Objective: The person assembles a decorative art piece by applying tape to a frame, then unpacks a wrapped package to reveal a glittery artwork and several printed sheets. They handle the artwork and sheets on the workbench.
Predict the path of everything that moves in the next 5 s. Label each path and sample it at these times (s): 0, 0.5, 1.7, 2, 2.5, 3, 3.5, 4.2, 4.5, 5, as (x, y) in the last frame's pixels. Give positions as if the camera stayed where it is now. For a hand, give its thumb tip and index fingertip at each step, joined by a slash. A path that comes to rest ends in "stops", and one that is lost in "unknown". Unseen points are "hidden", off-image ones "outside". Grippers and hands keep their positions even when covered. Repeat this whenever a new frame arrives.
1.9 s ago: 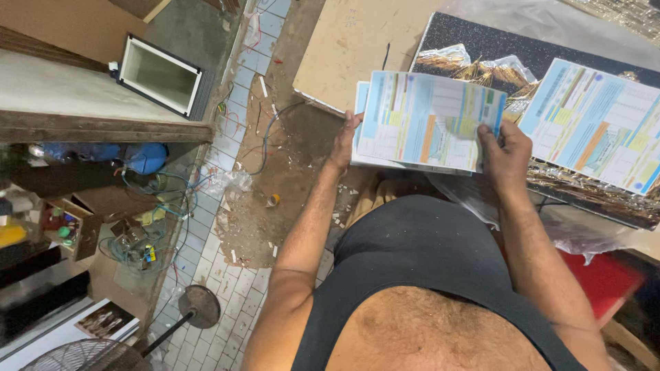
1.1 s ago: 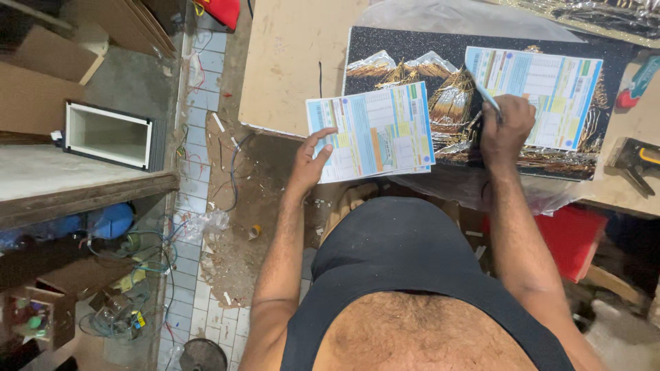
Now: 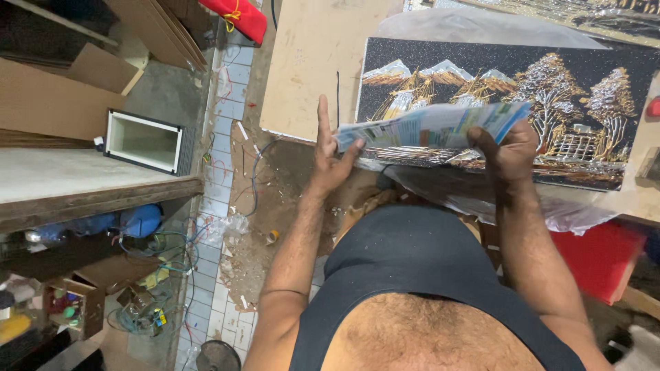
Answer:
stack of printed sheets: (431, 128) (419, 103) (395, 116) (395, 119) (365, 103) (364, 136) (380, 175) (348, 161) (377, 149) (395, 135)
black glitter landscape artwork: (497, 111) (497, 111) (494, 109) (496, 110) (572, 82) outside (556, 6) stops
blue and white printed sheet: hidden hidden hidden hidden hidden (455, 95) (455, 95) (442, 73) (397, 106) (396, 134)
left hand: (359, 143)/(333, 107) (368, 126)/(363, 116) (353, 138)/(348, 121) (357, 139)/(353, 123) (332, 140)/(325, 117) (345, 179)/(329, 156) (355, 211)/(338, 193) (316, 191)/(277, 168) (354, 154)/(349, 136) (353, 145)/(357, 132)
right hand: (473, 132)/(479, 121) (447, 127)/(452, 120) (570, 148)/(611, 150) (595, 168)/(618, 180) outside outside (439, 125)/(445, 105) (445, 92)/(447, 90) (414, 136)/(412, 127) (406, 162)/(398, 153)

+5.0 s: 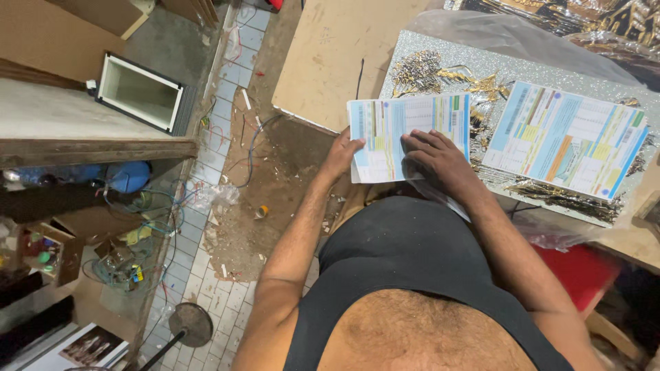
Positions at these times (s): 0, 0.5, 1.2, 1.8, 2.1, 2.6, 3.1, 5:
stack of printed sheets: (409, 138) (410, 137) (413, 136) (438, 139) (451, 138) (448, 133) (442, 146) (396, 156)
blue and white printed sheet: (566, 140) (566, 140) (425, 133) hidden hidden hidden hidden hidden
silver glitter landscape artwork: (516, 124) (516, 124) (516, 124) (516, 124) (516, 124) (516, 124) (516, 124) (647, 30)
left hand: (364, 140)/(369, 127) (365, 141)/(347, 105) (367, 132)/(372, 133) (373, 149)/(375, 111) (394, 141)/(395, 120) (395, 132)/(397, 121) (386, 139)/(388, 127) (375, 198)/(360, 178)
right hand: (416, 169)/(410, 158) (498, 158)/(534, 143) (387, 179)/(394, 153) (476, 137)/(508, 110) (482, 153)/(496, 143) (480, 145)/(484, 140) (502, 161)/(507, 144) outside

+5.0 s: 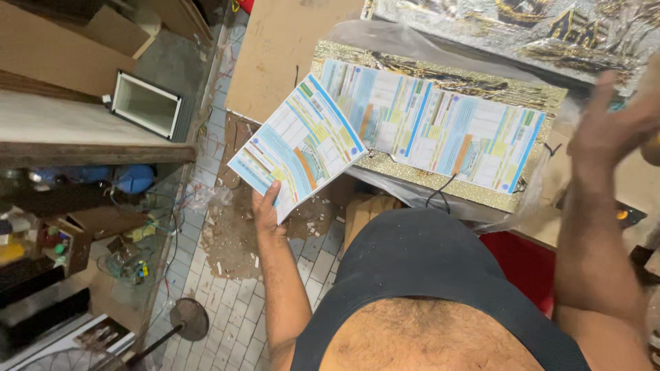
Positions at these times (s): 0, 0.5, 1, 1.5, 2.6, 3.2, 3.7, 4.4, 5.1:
stack of printed sheets: (299, 147) (299, 142) (289, 150) (325, 146) (332, 140) (328, 140) (323, 136) (318, 141) (345, 119)
silver glitter landscape artwork: (521, 29) (482, 31) stops
blue and white printed sheet: (373, 106) (373, 106) (373, 98) (315, 134) (333, 140) hidden hidden hidden hidden
blue and white printed sheet: (474, 139) (474, 139) (474, 139) (474, 139) (474, 139) (391, 126) (347, 137) hidden hidden
left hand: (277, 184)/(270, 167) (272, 177)/(265, 161) (254, 171)/(247, 153) (298, 138)/(299, 120) (300, 139)/(298, 126) (297, 134)/(305, 130) (288, 147)/(290, 129) (265, 155)/(260, 123) (305, 131)/(305, 120)
right hand: (599, 79)/(626, 69) (363, 144)/(358, 123) (363, 107)/(364, 107) (311, 155)/(309, 146) (406, 155)/(421, 144) (347, 141)/(355, 138) (357, 132)/(391, 109) (350, 144)/(366, 97) (361, 139)/(376, 130)

